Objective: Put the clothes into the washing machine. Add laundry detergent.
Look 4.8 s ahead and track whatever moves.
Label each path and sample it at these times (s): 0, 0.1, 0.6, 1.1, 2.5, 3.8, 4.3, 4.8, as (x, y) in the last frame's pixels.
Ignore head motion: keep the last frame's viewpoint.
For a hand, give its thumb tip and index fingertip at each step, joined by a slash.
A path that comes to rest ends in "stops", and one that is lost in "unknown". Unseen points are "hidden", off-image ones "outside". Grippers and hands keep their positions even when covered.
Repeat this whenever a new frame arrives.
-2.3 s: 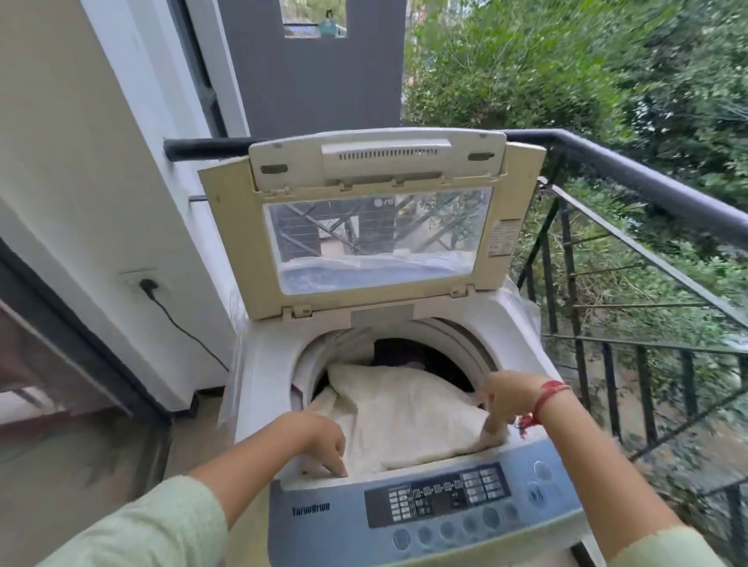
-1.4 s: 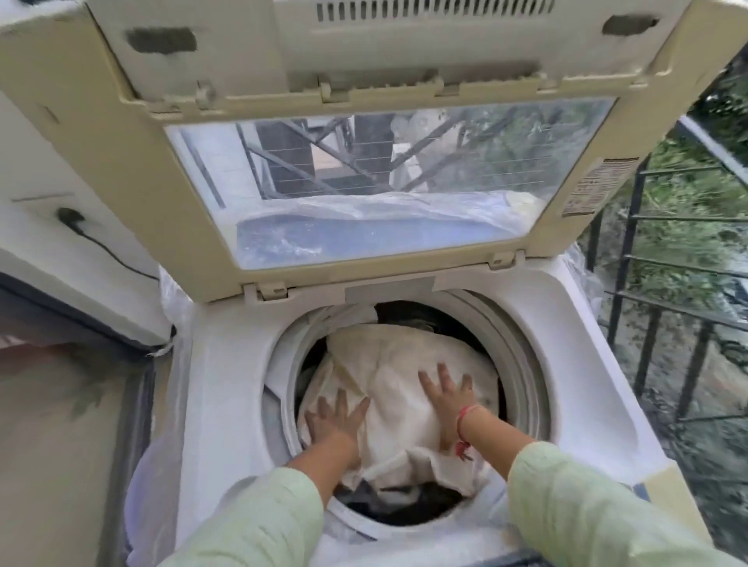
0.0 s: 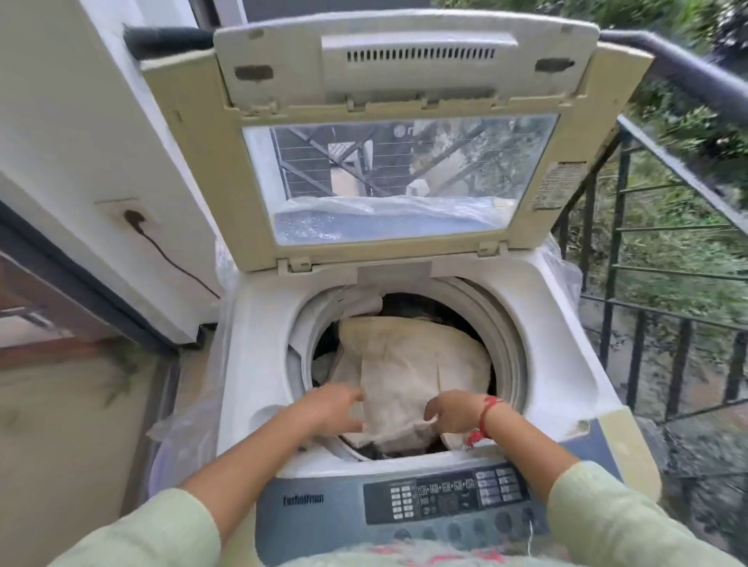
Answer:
left hand: (367, 422)/(366, 392) (360, 419)/(361, 390) (340, 390)/(339, 371) (228, 407)/(227, 379) (312, 335)/(309, 309) (346, 291)/(341, 291) (346, 304)/(342, 301) (295, 382)/(296, 370)
right hand: (431, 425)/(428, 419) (438, 421)/(440, 424) (425, 418)/(433, 419) (337, 369)/(330, 359) (414, 321)/(420, 292) (397, 286)/(393, 282) (403, 307)/(398, 306) (357, 371)/(352, 364)

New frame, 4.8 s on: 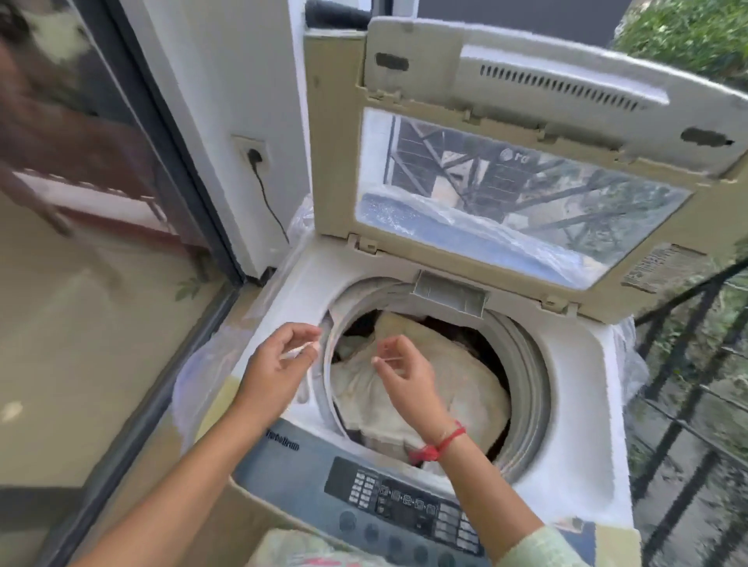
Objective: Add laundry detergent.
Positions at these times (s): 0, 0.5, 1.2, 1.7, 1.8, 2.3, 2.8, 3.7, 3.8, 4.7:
small mint-green detergent scoop: hidden hidden outside outside outside outside outside hidden outside (411, 355)
left hand: (318, 342)/(323, 332) outside outside outside outside outside outside outside outside (292, 375)/(292, 357)
right hand: (375, 359)/(373, 351) outside outside outside outside outside outside outside outside (415, 369)/(414, 363)

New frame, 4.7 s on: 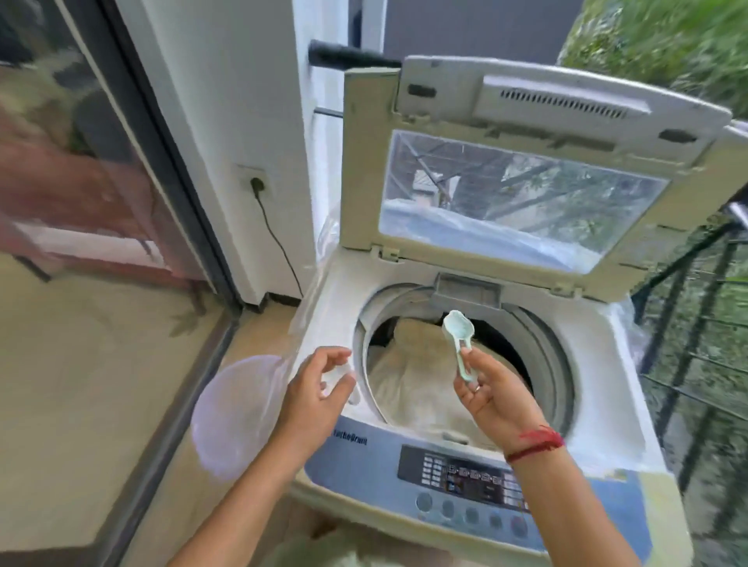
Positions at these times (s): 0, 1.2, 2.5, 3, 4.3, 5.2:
small mint-green detergent scoop: (460, 337) (484, 280) (519, 296) (505, 292) outside outside
left hand: (356, 368)/(355, 352) (418, 297)/(417, 285) (456, 309)/(432, 269) (454, 311)/(435, 269) outside unknown
right hand: (463, 351)/(461, 346) (504, 304)/(497, 303) (508, 304)/(511, 296) (494, 306)/(500, 304) outside outside

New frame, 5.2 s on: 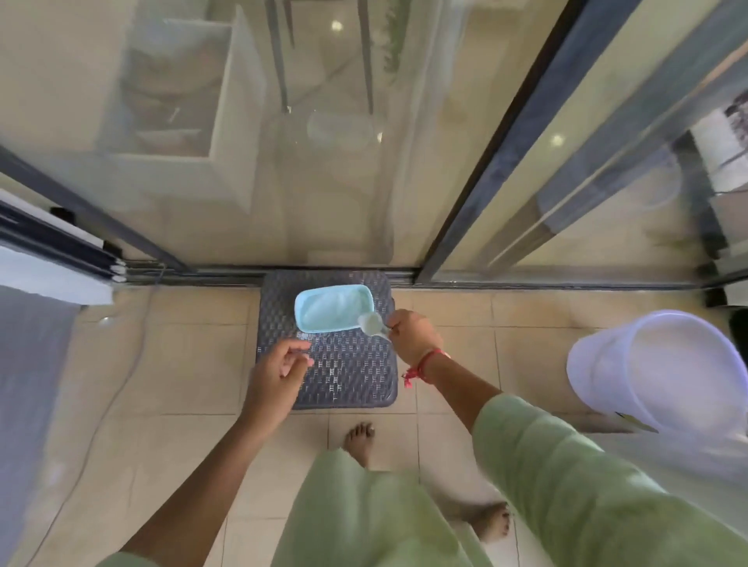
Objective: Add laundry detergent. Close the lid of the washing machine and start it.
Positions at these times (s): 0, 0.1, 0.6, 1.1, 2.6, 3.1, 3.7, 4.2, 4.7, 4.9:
small mint-green detergent scoop: (376, 327) (355, 309) (336, 309) (336, 309) hidden hidden hidden hidden hidden hidden
left hand: (306, 359)/(311, 348) (300, 359)/(305, 347) (305, 352)/(309, 341) (661, 385)/(689, 383) unknown
right hand: (389, 326)/(383, 322) (376, 308)/(365, 303) (371, 319)/(368, 298) outside unknown

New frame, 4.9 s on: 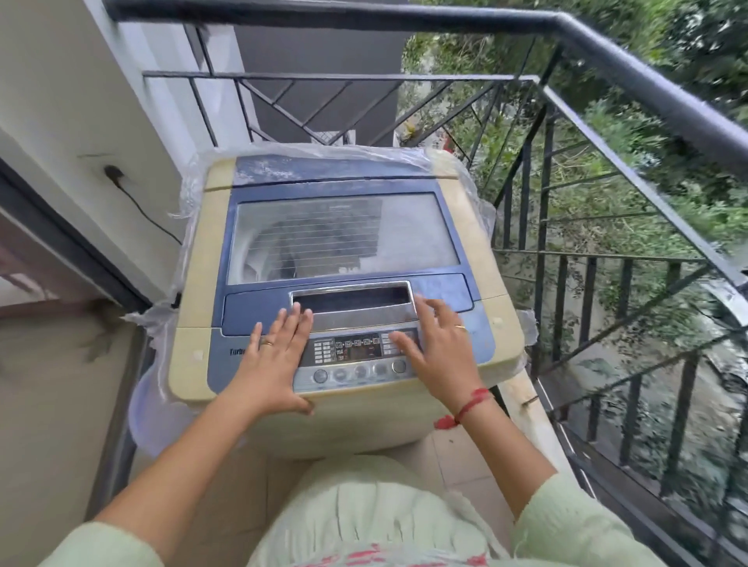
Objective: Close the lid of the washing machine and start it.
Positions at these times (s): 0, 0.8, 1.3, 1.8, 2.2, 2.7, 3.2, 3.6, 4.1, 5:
left hand: (320, 407)/(304, 308) (321, 411)/(306, 310) (320, 412)/(308, 311) (319, 411)/(290, 320) (296, 411)/(271, 328) stops
right hand: (392, 333)/(413, 301) (430, 378)/(460, 342) (441, 376)/(459, 328) (367, 436)/(365, 383) (351, 426)/(332, 378) (338, 438)/(327, 377) (417, 418)/(420, 366) (403, 416)/(412, 354) (443, 415)/(448, 354) (442, 420)/(449, 361)

